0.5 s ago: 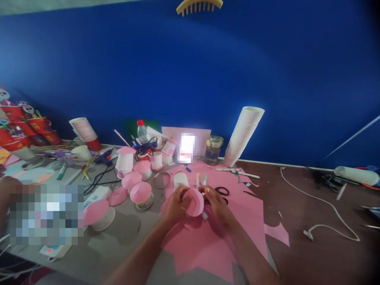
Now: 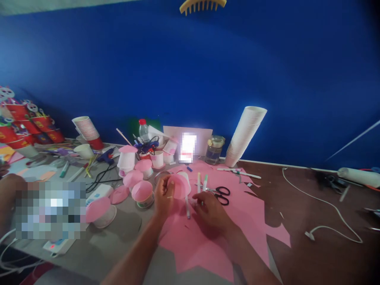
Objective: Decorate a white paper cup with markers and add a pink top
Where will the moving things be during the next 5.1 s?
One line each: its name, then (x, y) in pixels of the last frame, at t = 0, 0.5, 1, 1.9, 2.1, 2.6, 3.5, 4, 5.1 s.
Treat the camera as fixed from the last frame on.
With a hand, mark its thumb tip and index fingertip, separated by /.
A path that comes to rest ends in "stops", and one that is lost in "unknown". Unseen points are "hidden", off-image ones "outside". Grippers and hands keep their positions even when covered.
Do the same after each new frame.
pink paper cone: (178, 188) (177, 187) (181, 188) (194, 209) (195, 209) hidden hidden (191, 208) (191, 208)
white and blue glue tube: hidden hidden hidden (212, 197) (213, 198) (195, 198) (193, 201) (189, 205) (218, 179)
green-capped white marker: (205, 183) (205, 183) (215, 177) (214, 182) stops
plain white marker: (188, 207) (193, 199) (199, 191) stops
left hand: (172, 180)/(172, 177) (172, 180)/(172, 178) (176, 181)/(176, 180) (189, 199)/(195, 194) (193, 200)/(194, 193) (191, 192)/(194, 185) (187, 190)/(188, 192) (165, 177)/(165, 186) (204, 212)/(210, 205)
right hand: (195, 202)/(191, 201) (193, 210)/(189, 206) (205, 195)/(204, 196) (213, 197)/(212, 194) (217, 200)/(213, 196) (194, 195)/(189, 189) (195, 196)/(187, 210) (188, 209)/(191, 212) (221, 184)/(219, 173)

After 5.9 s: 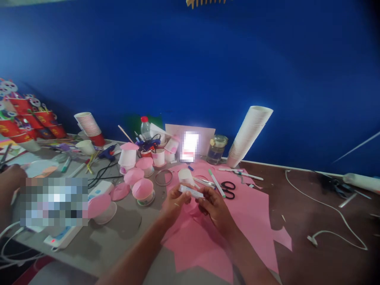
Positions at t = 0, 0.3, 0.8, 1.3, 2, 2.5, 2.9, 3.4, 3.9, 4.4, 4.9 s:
pink paper cone: (191, 209) hidden hidden hidden hidden hidden (196, 208) (201, 211) (195, 203) stops
white and blue glue tube: (192, 192) (192, 192) (191, 193) (191, 193) (191, 194) (191, 193) (217, 185) (207, 191) (203, 196) (203, 196) (206, 193)
left hand: (190, 191)/(192, 190) (194, 193)/(194, 192) (194, 194)/(194, 192) (194, 194)/(193, 192) (196, 195)/(194, 193) (193, 194)/(194, 190) (194, 201)/(200, 201) (195, 206)/(204, 208) (189, 198)/(190, 193) (197, 202)/(196, 205) (190, 196)/(193, 191)
right hand: (197, 196)/(199, 194) (204, 187)/(197, 204) (201, 190)/(197, 199) (199, 194)/(198, 200) (200, 192)/(198, 203) (199, 201)/(194, 190) (226, 179)/(227, 190) (207, 188)/(210, 189) (200, 198)/(200, 199) (201, 199)/(200, 198) (204, 195)/(202, 193)

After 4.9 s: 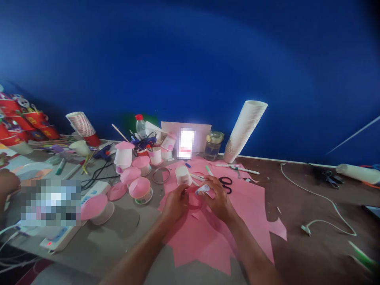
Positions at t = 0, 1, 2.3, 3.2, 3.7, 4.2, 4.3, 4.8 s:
pink paper cone: (194, 198) (188, 194) (184, 191) (187, 194) (186, 190) stops
white and blue glue tube: (203, 189) (197, 192) (192, 197) (196, 193) (192, 198) (193, 198) (191, 199) (194, 197)
left hand: (188, 193)/(191, 188) (190, 185)/(193, 188) (182, 184)/(187, 191) (181, 183)/(184, 187) (184, 182)/(185, 187) (182, 181)/(183, 186) (183, 180)/(188, 185) (184, 183)/(186, 187)
right hand: (201, 191)/(200, 189) (195, 193)/(193, 189) (191, 199)/(186, 193) (196, 195)/(192, 189) (191, 198)/(185, 194) (191, 199)/(187, 195) (190, 199)/(185, 195) (193, 198)/(189, 192)

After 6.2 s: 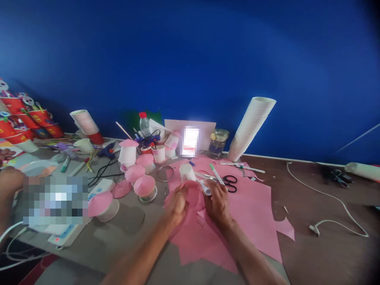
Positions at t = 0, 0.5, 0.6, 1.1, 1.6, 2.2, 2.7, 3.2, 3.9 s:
white and blue glue tube: (205, 188) (200, 192) (203, 188) (198, 192) (197, 193) (198, 189) (199, 190) (199, 190) (205, 186)
left hand: (193, 185)/(191, 186) (197, 199)/(197, 186) (194, 200)/(197, 186) (196, 199)/(196, 188) stops
right hand: (207, 189)/(202, 184) (200, 193)/(194, 188) (204, 190)/(200, 184) (199, 193)/(194, 188) (197, 194)/(193, 189) (199, 191)/(194, 186) (198, 191)/(195, 186) (199, 192)/(196, 187) (203, 186)/(201, 182)

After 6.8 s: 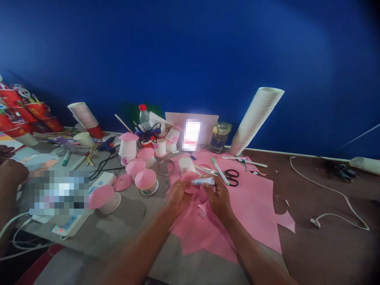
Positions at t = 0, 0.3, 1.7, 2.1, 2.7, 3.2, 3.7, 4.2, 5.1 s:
pink paper cone: (190, 183) (191, 184) (193, 182) (195, 181) (193, 179) (193, 178) (199, 184) (199, 190) (195, 184)
white and blue glue tube: (204, 181) (203, 183) (199, 188) (203, 184) (222, 177) (212, 187) (213, 185) (212, 184) (217, 177)
left hand: (193, 182)/(192, 182) (191, 174)/(194, 175) (190, 175)/(192, 173) (193, 175)/(196, 176) unknown
right hand: (204, 182)/(203, 179) (202, 184)/(199, 182) (198, 189)/(194, 188) (201, 185)/(198, 181) (226, 174)/(223, 172) (204, 181)/(210, 188) (207, 182)/(213, 190) (209, 188)/(214, 191) (217, 177)/(216, 174)

